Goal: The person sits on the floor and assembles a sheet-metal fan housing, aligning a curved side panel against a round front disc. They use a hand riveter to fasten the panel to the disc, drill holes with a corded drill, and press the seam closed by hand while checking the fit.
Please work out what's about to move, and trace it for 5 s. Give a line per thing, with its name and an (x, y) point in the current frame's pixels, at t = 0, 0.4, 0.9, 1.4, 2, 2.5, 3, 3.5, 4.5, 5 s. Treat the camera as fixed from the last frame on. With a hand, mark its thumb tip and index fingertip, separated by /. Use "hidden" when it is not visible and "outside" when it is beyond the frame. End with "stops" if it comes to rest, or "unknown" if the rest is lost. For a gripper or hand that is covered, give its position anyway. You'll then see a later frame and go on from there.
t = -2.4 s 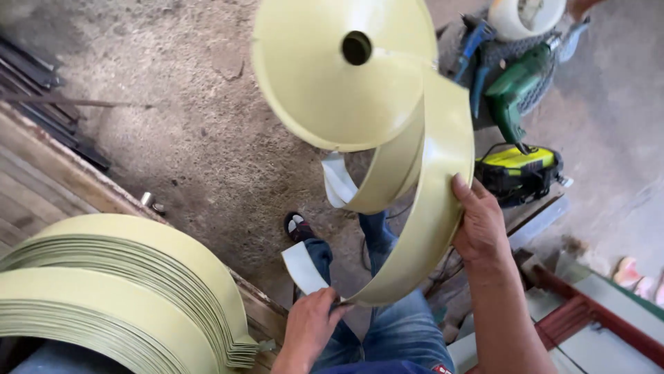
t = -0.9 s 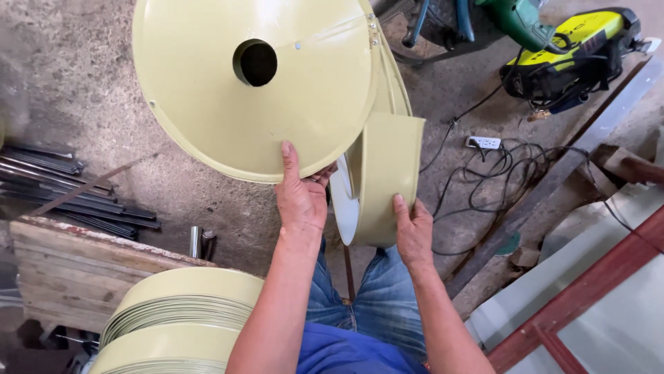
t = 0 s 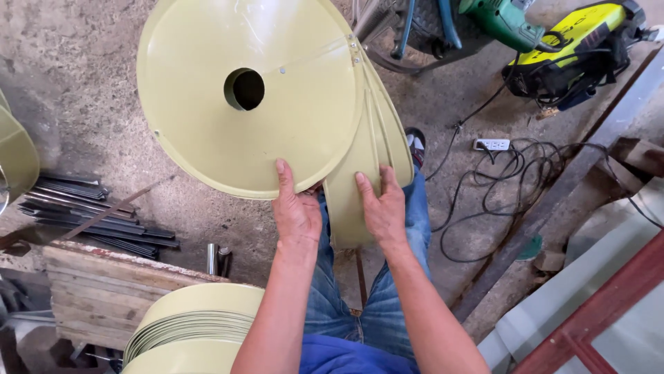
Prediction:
right hand: (359, 176)/(370, 163) (361, 162)/(378, 152) (361, 158)/(383, 152) (362, 158)/(384, 150) (363, 157)/(375, 153) (364, 157)/(389, 149) (360, 156)/(383, 149) (357, 157)/(382, 150) (355, 157)/(371, 148) (355, 159)/(367, 149)

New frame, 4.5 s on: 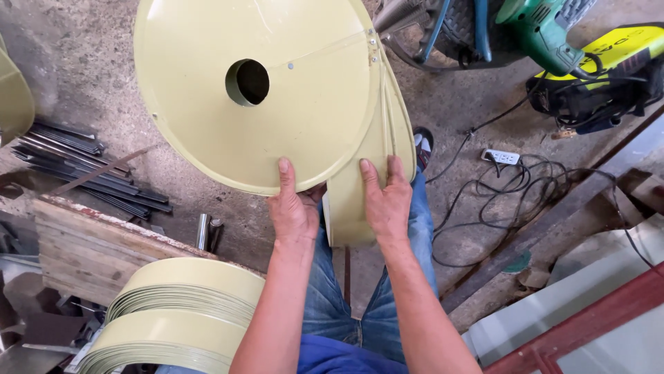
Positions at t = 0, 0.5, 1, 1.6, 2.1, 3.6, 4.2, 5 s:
curved sheet-metal strip: (353, 187) (352, 187) (352, 188) (355, 184) (353, 185) (359, 188) (354, 189) (359, 172)
left hand: (283, 162)/(286, 149) (281, 162)/(292, 153) (282, 164)/(291, 153) (282, 164)/(298, 153) (282, 166)/(295, 154) (289, 159)/(298, 145) stops
right hand: (364, 163)/(382, 153) (363, 165)/(378, 153) (362, 166)/(384, 155) (367, 166)/(385, 155) (370, 166)/(389, 161) (387, 172)/(368, 141) (371, 191)/(350, 162) (357, 199)/(335, 171)

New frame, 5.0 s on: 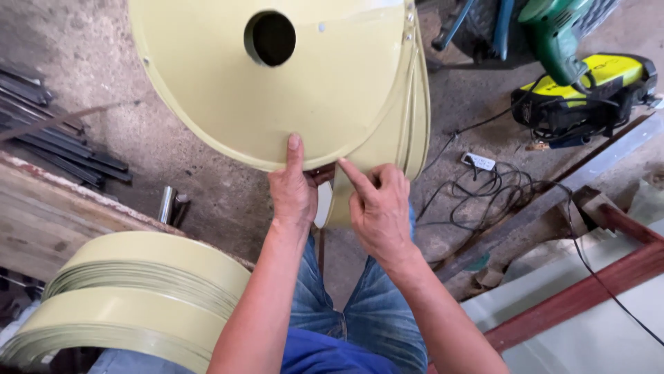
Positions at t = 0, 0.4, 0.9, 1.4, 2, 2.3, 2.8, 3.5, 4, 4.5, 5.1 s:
round sheet-metal disc with attached blades: (270, 50) (265, 44) (264, 37) (262, 36) (267, 40) (264, 37) (265, 32) (273, 22) (274, 19) (277, 25) (282, 28)
curved sheet-metal strip: (365, 161) (363, 172) (361, 162) (358, 164) (361, 167) (357, 161) (358, 158) (360, 151) (370, 146) (372, 151) (376, 153)
left hand: (294, 138)/(302, 127) (292, 135)/(298, 123) (288, 132)/(295, 123) (288, 131)/(295, 121) (294, 134)/(299, 125) (328, 170)/(306, 153) (350, 140)/(391, 5) (353, 137)/(408, 21) (356, 136)/(414, 41) (354, 140)/(404, 7) (352, 142)/(380, 1)
right hand: (360, 189)/(344, 157) (398, 151)/(416, 141) (451, 21)/(431, 7) (416, 74)/(427, 56) (363, 125)/(426, 102) (362, 126)/(425, 104) (387, 124)/(428, 106) (400, 172)/(411, 175) (341, 176)/(412, 143) (344, 177)/(410, 148) (417, 109)/(424, 75)

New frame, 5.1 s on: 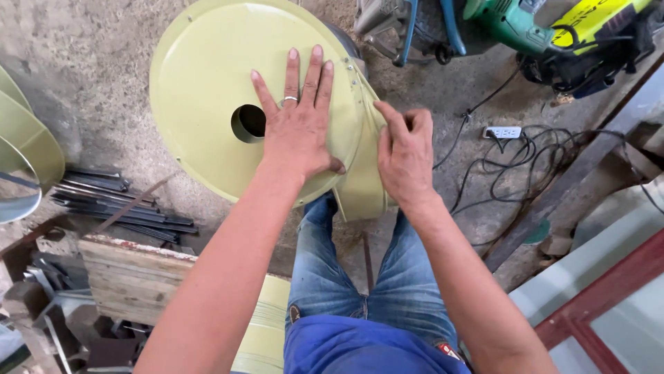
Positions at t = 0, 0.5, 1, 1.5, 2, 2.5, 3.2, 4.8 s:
round sheet-metal disc with attached blades: (255, 108) (246, 117) (245, 122) (251, 121) (253, 123) stops
left hand: (339, 175)/(325, 61) (332, 173)/(321, 63) (325, 176)/(325, 65) stops
right hand: (386, 132)/(382, 104) (379, 136)/(365, 109) (379, 143)/(361, 113) (384, 140)/(369, 114) (388, 160)/(373, 131) (387, 169)/(372, 140) (388, 173)/(372, 144) (359, 212)/(341, 189)

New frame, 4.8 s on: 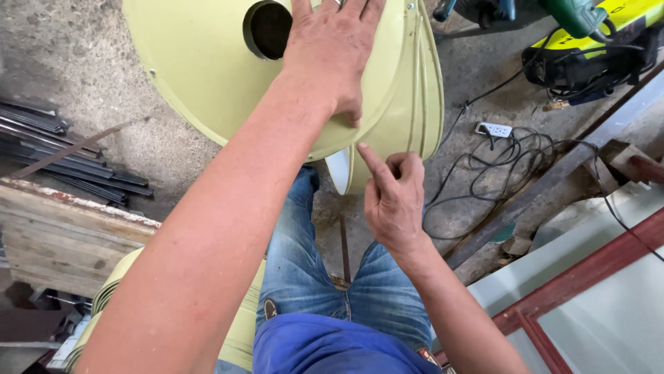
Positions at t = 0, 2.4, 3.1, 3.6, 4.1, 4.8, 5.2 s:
round sheet-metal disc with attached blades: (267, 42) hidden (259, 68) (261, 74) (253, 77) (247, 77) (247, 78)
curved sheet-metal strip: (384, 137) (393, 146) (375, 154) (376, 161) (370, 176) stops
right hand: (377, 177)/(364, 144) (355, 162)/(442, 126) (345, 172)/(417, 122) (348, 162)/(416, 118) (411, 161)/(430, 140) (402, 177)/(419, 141) (403, 177)/(415, 143)

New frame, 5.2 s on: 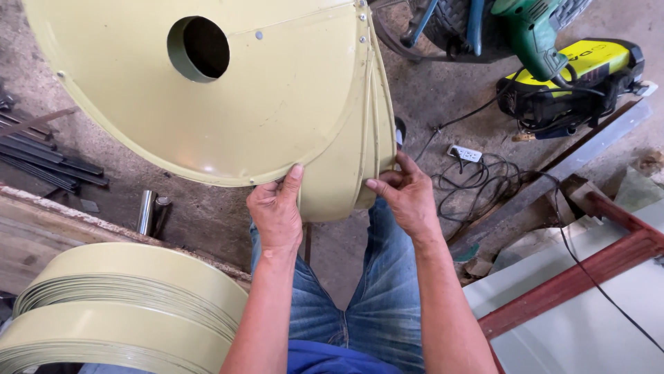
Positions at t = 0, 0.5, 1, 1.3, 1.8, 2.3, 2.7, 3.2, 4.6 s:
round sheet-metal disc with attached blades: (199, 56) (197, 59) (201, 58) (201, 60) (197, 57) (194, 42) (212, 19) (216, 22) (219, 13)
curved sheet-metal strip: (333, 175) (333, 172) (337, 173) (337, 174) (336, 174) (337, 173) (338, 171) (334, 171) (348, 169)
left hand: (299, 169)/(293, 156) (299, 170)/(294, 156) (302, 170)/(297, 158) (303, 170)/(297, 158) (302, 172)/(296, 159) (301, 168)/(297, 156) (300, 170)/(300, 157) (298, 168)/(298, 156) (311, 177)/(303, 171)
right hand: (369, 184)/(385, 149) (373, 194)/(398, 147) (375, 185)/(395, 149) (375, 188)/(392, 151) (376, 188)/(392, 152) (368, 219)/(409, 177) (358, 221)/(392, 173) (350, 221)/(391, 169) (343, 118)/(399, 90)

